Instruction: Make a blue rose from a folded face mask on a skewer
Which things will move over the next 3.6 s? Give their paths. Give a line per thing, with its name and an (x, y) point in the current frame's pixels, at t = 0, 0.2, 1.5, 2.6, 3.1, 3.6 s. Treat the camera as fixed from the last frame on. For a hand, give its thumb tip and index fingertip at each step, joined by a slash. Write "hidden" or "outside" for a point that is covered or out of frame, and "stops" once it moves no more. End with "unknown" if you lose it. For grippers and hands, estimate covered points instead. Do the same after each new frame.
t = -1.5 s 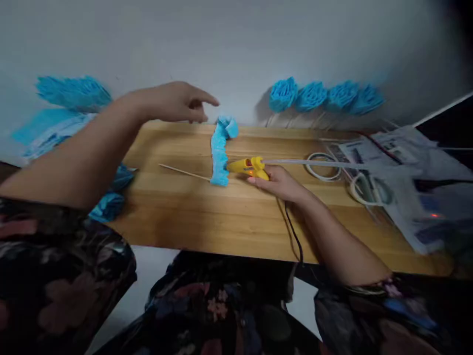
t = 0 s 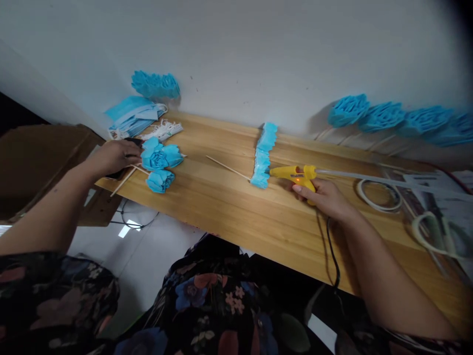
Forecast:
blue mask rose on a skewer: (153, 155) (132, 119) (215, 130) (202, 123) stops
blue mask rose on a skewer: (172, 156) (172, 156) (172, 156) (172, 156) (169, 139) (189, 130)
left hand: (139, 158)/(138, 161) (116, 126)/(132, 120) (202, 123)/(203, 127) (147, 150)/(147, 153) (149, 144)/(147, 147) (174, 114)/(176, 117)

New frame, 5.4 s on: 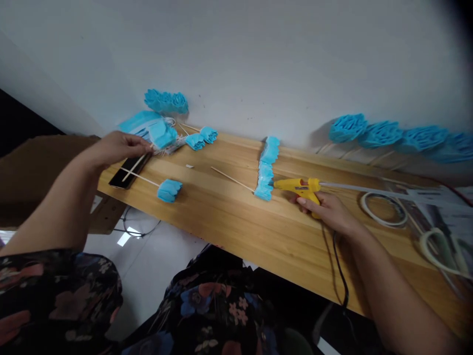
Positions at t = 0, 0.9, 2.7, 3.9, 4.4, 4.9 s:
blue mask rose on a skewer: (164, 135) (214, 119) (201, 131) stops
blue mask rose on a skewer: (169, 190) (169, 190) (167, 192) (210, 114) (212, 120) (216, 121)
left hand: (152, 148)/(151, 152) (199, 120)/(200, 120) (154, 185)/(155, 190) (199, 121)/(198, 122) (204, 126)/(201, 127) (213, 124)/(203, 125)

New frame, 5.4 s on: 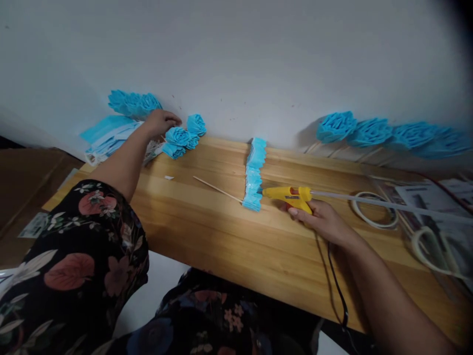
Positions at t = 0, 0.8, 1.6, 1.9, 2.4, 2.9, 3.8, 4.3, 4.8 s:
right hand: (286, 209)/(290, 214) (284, 208)/(294, 216) (285, 209)/(294, 217) (285, 209)/(294, 216) (282, 208)/(292, 215) (282, 210)/(290, 214) (285, 214)/(287, 216) (285, 215)/(284, 215) (281, 216)/(279, 213)

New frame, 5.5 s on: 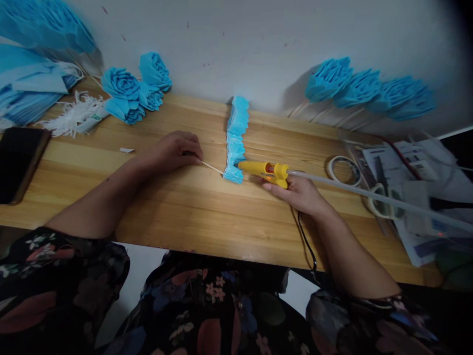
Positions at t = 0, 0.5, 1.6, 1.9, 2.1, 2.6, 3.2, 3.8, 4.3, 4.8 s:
yellow hot glue gun: (268, 172) (272, 171) (276, 167) (276, 169) (272, 169) (268, 170) (275, 170) (279, 167) (271, 170) (280, 164)
right hand: (260, 185)/(257, 181) (265, 187)/(263, 182) (270, 184)/(266, 183) (270, 185)/(266, 185) (266, 185)/(263, 184) (262, 185)/(263, 186) (267, 185)/(266, 183) (273, 184)/(274, 186) (267, 185)/(266, 184) (275, 180)/(272, 187)

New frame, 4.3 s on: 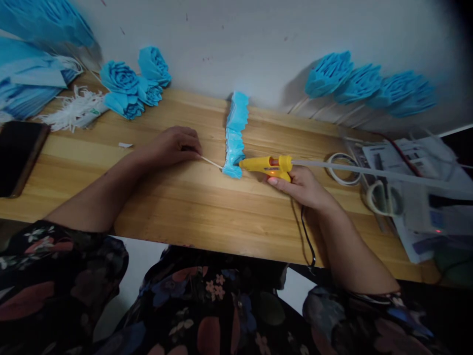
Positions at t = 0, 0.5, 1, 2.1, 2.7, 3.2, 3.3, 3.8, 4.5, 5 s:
yellow hot glue gun: (271, 166) (279, 160) (282, 157) (274, 163) (268, 166) (265, 167) (264, 167) (264, 167) (269, 167) (271, 167)
right hand: (266, 181)/(265, 180) (274, 175)/(271, 183) (277, 170)/(276, 182) (268, 179)/(267, 183) (261, 181)/(264, 183) (258, 181)/(269, 186) (258, 180)/(270, 187) (258, 180)/(266, 186) (262, 180)/(264, 182) (264, 181)/(267, 182)

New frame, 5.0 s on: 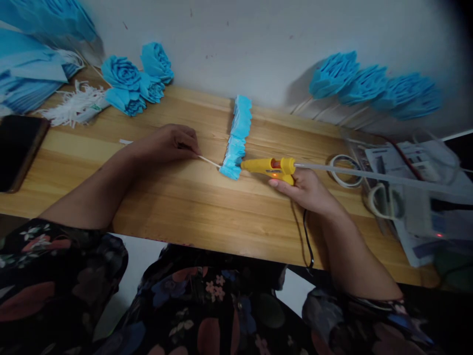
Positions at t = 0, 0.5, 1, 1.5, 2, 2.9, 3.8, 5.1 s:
yellow hot glue gun: (273, 168) (279, 164) (270, 165) (267, 165) (270, 167) (273, 168) (283, 162) (271, 166)
right hand: (266, 181)/(268, 182) (272, 179)/(274, 182) (262, 180)/(268, 184) (259, 180)/(269, 185) (262, 180)/(269, 184) (266, 181)/(269, 182) (274, 178)/(280, 185) (265, 182)/(263, 180)

